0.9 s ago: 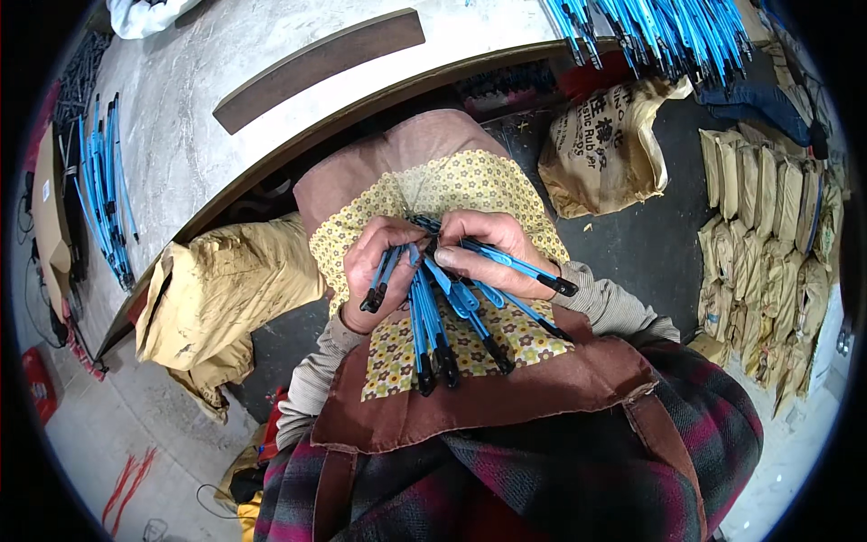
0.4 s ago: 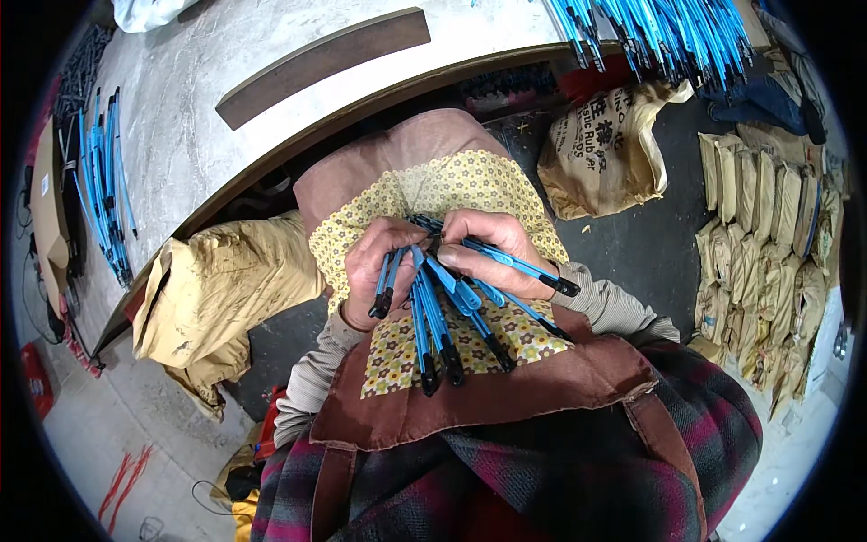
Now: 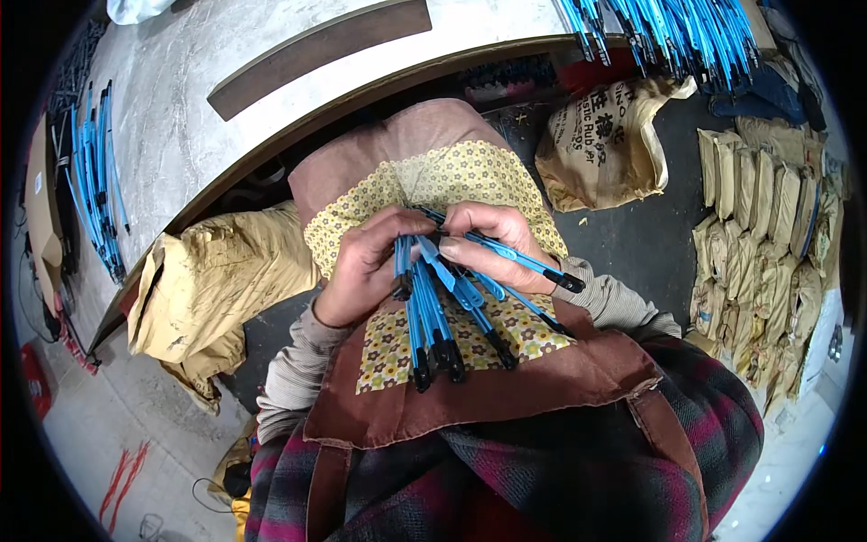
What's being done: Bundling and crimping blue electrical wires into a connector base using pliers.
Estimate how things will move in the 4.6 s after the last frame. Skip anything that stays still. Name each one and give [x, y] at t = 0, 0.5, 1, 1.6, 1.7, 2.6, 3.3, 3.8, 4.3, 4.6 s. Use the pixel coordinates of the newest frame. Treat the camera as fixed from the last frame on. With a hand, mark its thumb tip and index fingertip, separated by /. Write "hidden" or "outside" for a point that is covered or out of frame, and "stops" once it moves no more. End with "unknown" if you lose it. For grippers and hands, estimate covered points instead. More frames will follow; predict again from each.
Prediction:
left hand: [426, 250]/[429, 234] [406, 229]/[432, 222] [405, 221]/[437, 214] [419, 232]/[430, 218] [420, 231]/[428, 217] [426, 235]/[425, 229] [425, 244]/[427, 231] [411, 261]/[430, 241] [410, 258]/[427, 239] [410, 246]/[419, 225]
right hand: [445, 252]/[454, 256] [445, 247]/[454, 250] [446, 242]/[452, 243] [446, 238]/[450, 238] [446, 240]/[450, 240] [449, 243]/[453, 246] [450, 249]/[455, 252] [451, 259]/[455, 262] [450, 270]/[448, 258] [446, 271]/[438, 248]

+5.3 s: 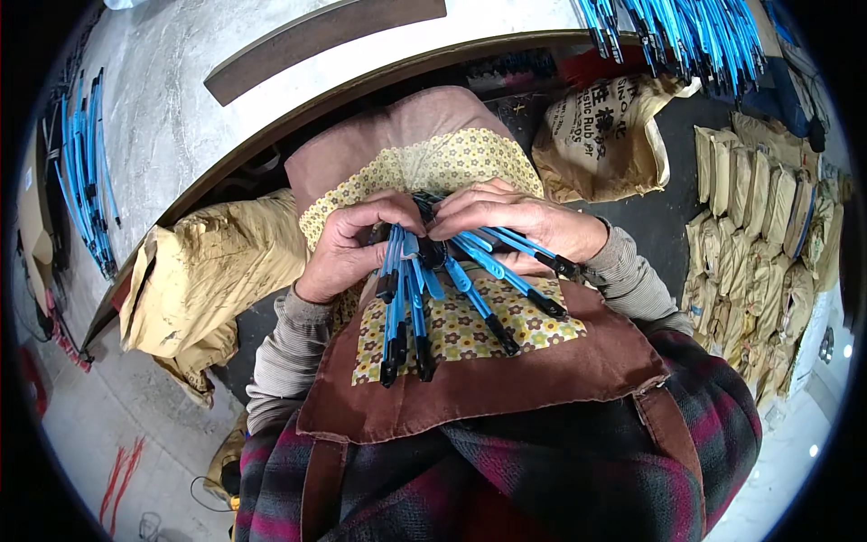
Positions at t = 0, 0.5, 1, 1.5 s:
bundle of blue black-tipped ribs: [431, 255] [420, 239] [429, 196] [502, 154]
left hand: [410, 252]/[415, 236] [397, 226]/[396, 206] [404, 181]/[413, 159] [418, 147]/[452, 101]
right hand: [486, 266]/[445, 235] [441, 254]/[418, 215] [452, 208]/[442, 184] [507, 175]/[510, 149]

